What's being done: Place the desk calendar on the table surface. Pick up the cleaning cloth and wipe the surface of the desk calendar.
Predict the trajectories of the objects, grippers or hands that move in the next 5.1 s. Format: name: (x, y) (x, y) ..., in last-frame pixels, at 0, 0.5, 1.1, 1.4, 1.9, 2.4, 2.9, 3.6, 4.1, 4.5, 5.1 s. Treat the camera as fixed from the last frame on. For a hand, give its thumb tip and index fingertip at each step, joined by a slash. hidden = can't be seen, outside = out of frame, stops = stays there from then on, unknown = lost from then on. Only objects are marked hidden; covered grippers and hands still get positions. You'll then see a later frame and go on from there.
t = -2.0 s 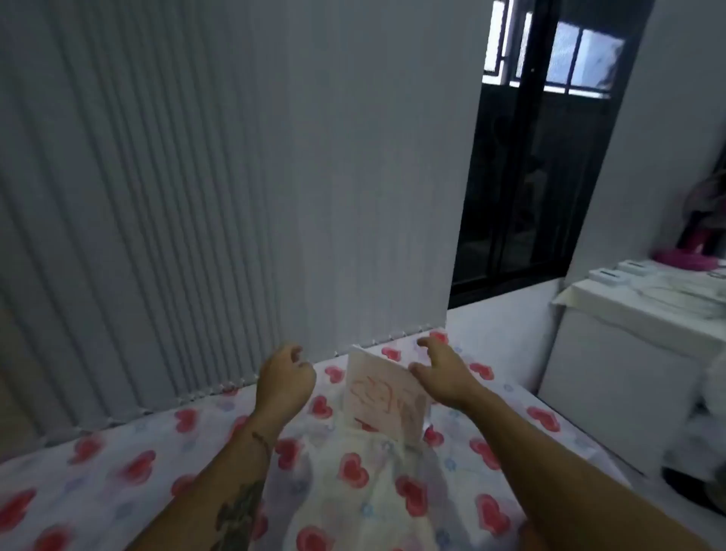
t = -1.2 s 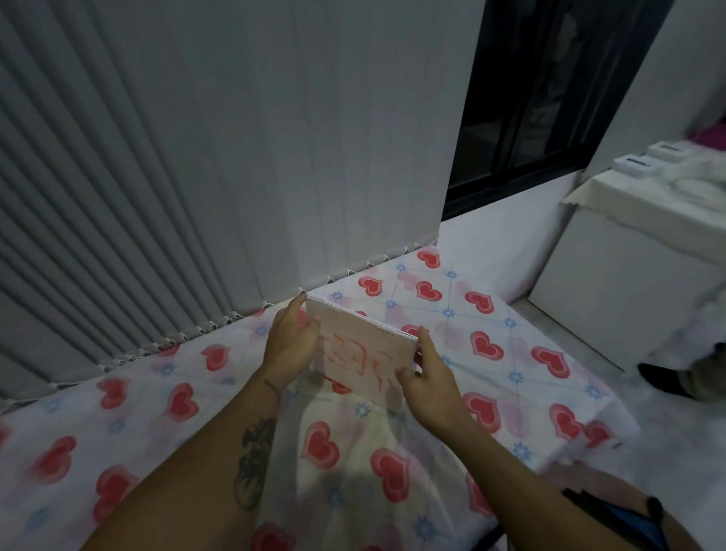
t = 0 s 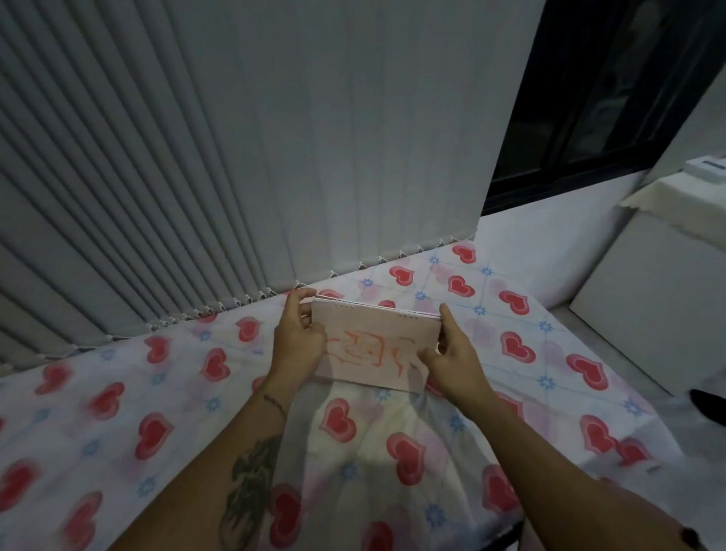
cream spiral-bound desk calendar: (373, 345) (331, 401) (312, 443) (311, 446) (301, 445) stops
dark grey and blue cleaning cloth: (690, 540) (690, 540) (690, 540) (690, 540) (690, 540) (690, 540) (690, 540) outside outside (575, 546) (405, 473)
left hand: (322, 317)/(322, 293) (249, 390)/(246, 366) (214, 467)/(208, 430) (207, 464)/(198, 426) (365, 490)/(390, 457) outside outside/(567, 546) outside/(547, 546) outside/(556, 545) outside/(497, 515) (216, 519)/(189, 475)
right hand: (418, 347)/(438, 309) (384, 402)/(404, 343) (341, 455)/(371, 384) (352, 459)/(375, 387) (484, 531)/(494, 464) outside outside outside outside outside/(578, 522) (418, 513)/(418, 430)

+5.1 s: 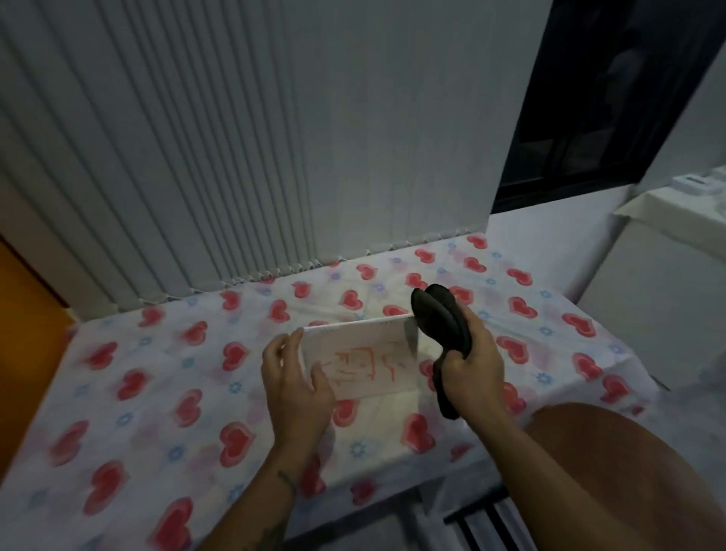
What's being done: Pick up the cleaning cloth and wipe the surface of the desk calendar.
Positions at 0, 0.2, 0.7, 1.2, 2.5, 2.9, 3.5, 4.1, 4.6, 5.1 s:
cream spiral-bound desk calendar: (362, 358) (362, 358) (360, 359) (365, 343) (375, 347) (378, 342) (382, 335) (381, 306) (378, 305) (373, 288)
dark grey and blue cleaning cloth: (444, 335) (427, 339) (413, 345) (412, 333) (402, 317) (361, 334) (375, 328) (403, 304) (389, 295) (367, 313)
left hand: (315, 364)/(301, 332) (315, 355)/(304, 322) (311, 337)/(315, 324) (315, 317)/(321, 320) (317, 274)/(335, 265) (300, 276)/(318, 269) (306, 268)/(325, 263) (295, 252)/(313, 245) (296, 244)/(313, 239) (283, 232)/(300, 225)
right hand: (453, 357)/(453, 303) (440, 363)/(442, 308) (425, 367)/(433, 317) (427, 363)/(434, 310) (392, 337)/(406, 286) (354, 389)/(341, 323) (369, 360)/(359, 303) (395, 319)/(384, 268) (379, 309)/(368, 262) (368, 349)/(349, 293)

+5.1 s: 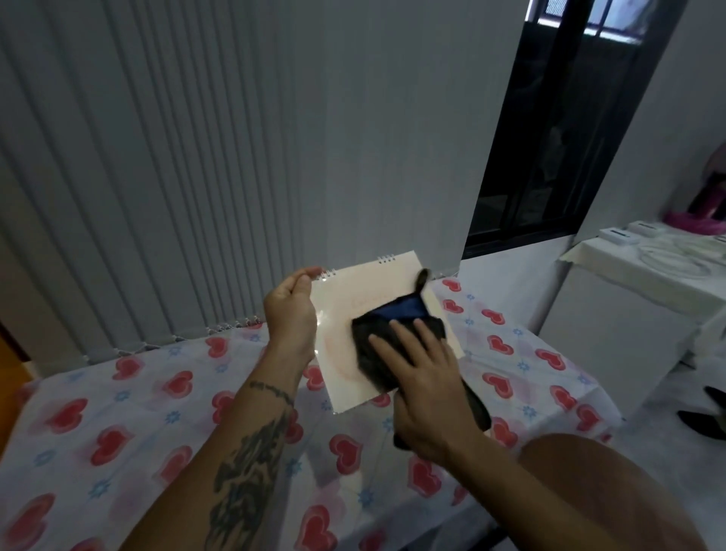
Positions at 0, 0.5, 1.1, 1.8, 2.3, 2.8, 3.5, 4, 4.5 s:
cream spiral-bound desk calendar: (380, 329) (381, 327) (399, 339) (382, 327) (391, 333) (392, 324) (391, 336) (368, 310) (400, 329)
dark grey and blue cleaning cloth: (406, 352) (417, 328) (396, 324) (405, 355) (418, 324) (386, 343) (418, 327) (407, 332) (394, 338)
left hand: (305, 279)/(323, 272) (314, 284)/(331, 277) (338, 286)/(353, 274) (314, 288)/(332, 278) (329, 290)/(345, 279) (320, 291)/(336, 281) (328, 293)/(344, 282) (297, 284)/(313, 270) (326, 289)/(343, 278)
right hand: (395, 387)/(375, 335) (405, 338)/(400, 298) (376, 325)/(373, 285) (417, 386)/(386, 360) (409, 338)/(400, 295) (375, 371)/(360, 327) (396, 324)/(392, 291) (412, 353)/(388, 323) (366, 345)/(362, 298)

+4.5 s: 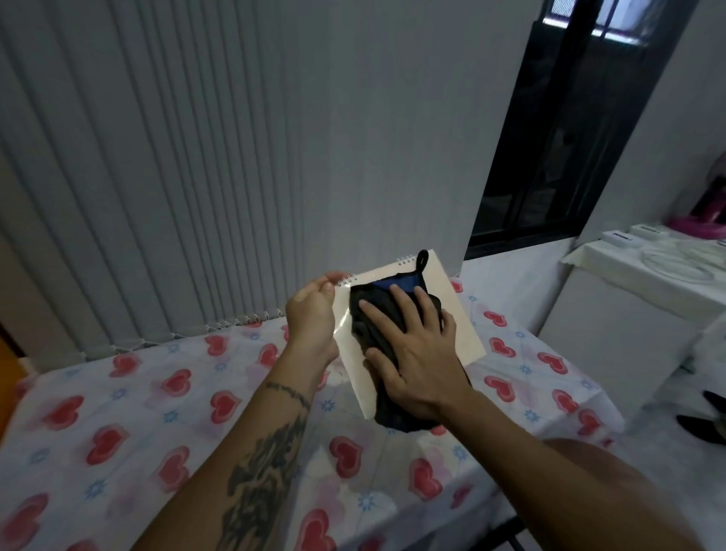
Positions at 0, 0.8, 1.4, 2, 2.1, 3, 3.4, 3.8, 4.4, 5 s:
cream spiral-bound desk calendar: (405, 332) (415, 320) (416, 328) (399, 315) (402, 321) (395, 308) (406, 310) (412, 325) (416, 338) (406, 345)
dark grey and blue cleaning cloth: (399, 341) (404, 344) (407, 329) (429, 312) (425, 318) (405, 349) (395, 346) (428, 322) (422, 333) (409, 343)
left hand: (330, 289)/(348, 278) (339, 279)/(356, 268) (344, 277)/(359, 266) (332, 264)/(348, 254) (336, 269)/(353, 258) (319, 269)/(338, 257) (332, 268)/(348, 257) (350, 276)/(366, 265) (353, 287)/(372, 277) (346, 294)/(364, 284)
right hand: (370, 348)/(366, 299) (376, 352)/(373, 315) (378, 335)/(373, 301) (407, 299)/(407, 269) (396, 304)/(396, 274) (393, 361)/(382, 329) (373, 360)/(361, 325) (402, 309)/(403, 279) (396, 325)/(394, 297) (384, 336)/(384, 307)

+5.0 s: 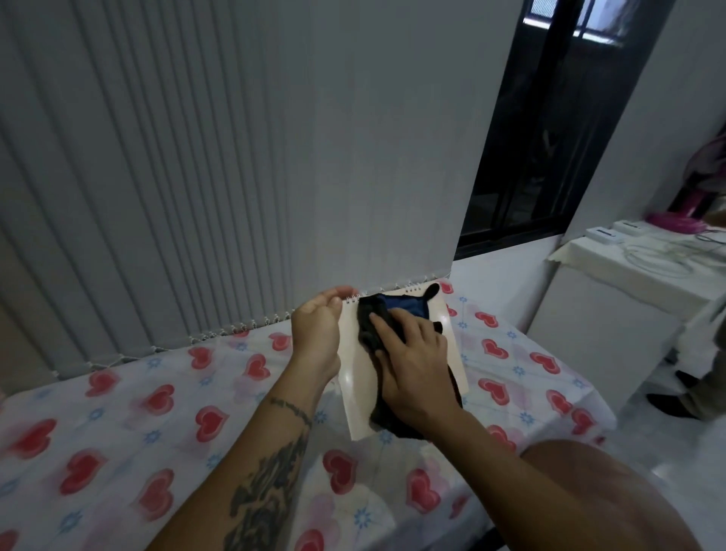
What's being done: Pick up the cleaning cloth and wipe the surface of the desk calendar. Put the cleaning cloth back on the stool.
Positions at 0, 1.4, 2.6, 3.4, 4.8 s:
cream spiral-bound desk calendar: (400, 357) (383, 369) (343, 399) (337, 416) (345, 411)
dark grey and blue cleaning cloth: (404, 354) (390, 383) (426, 406) (424, 414) (507, 440)
left hand: (337, 305)/(355, 293) (316, 324)/(335, 310) (291, 373)/(299, 362) (293, 399)/(291, 387) (475, 424)/(473, 393)
right hand: (378, 349)/(377, 317) (370, 405)/(368, 360) (408, 413)/(403, 384) (413, 403)/(414, 380) (519, 444)/(511, 419)

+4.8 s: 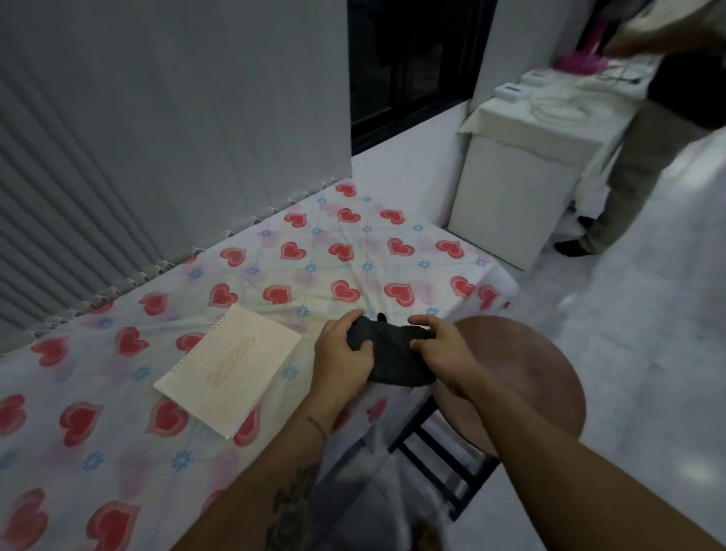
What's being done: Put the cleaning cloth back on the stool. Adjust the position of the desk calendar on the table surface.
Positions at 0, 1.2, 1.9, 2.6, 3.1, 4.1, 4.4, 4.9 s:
cream spiral-bound desk calendar: (229, 368) (229, 368) (229, 368) (227, 363) (231, 360) (203, 308) (207, 315) (208, 314)
dark grey and blue cleaning cloth: (392, 352) (524, 366) (511, 330) hidden hidden hidden hidden hidden
left hand: (366, 341)/(362, 309) (492, 404)/(490, 392) (223, 364)/(220, 344) (196, 379)/(178, 372) (181, 381)/(156, 383) (145, 321)/(118, 309) (152, 333)/(129, 310) (116, 312)/(138, 318)
right hand: (414, 345)/(407, 322) (519, 406)/(514, 374) (307, 326)/(299, 305) (265, 331)/(267, 322) (266, 321)/(265, 323) (250, 285)/(246, 271) (250, 290)/(242, 270) (245, 256)/(253, 261)

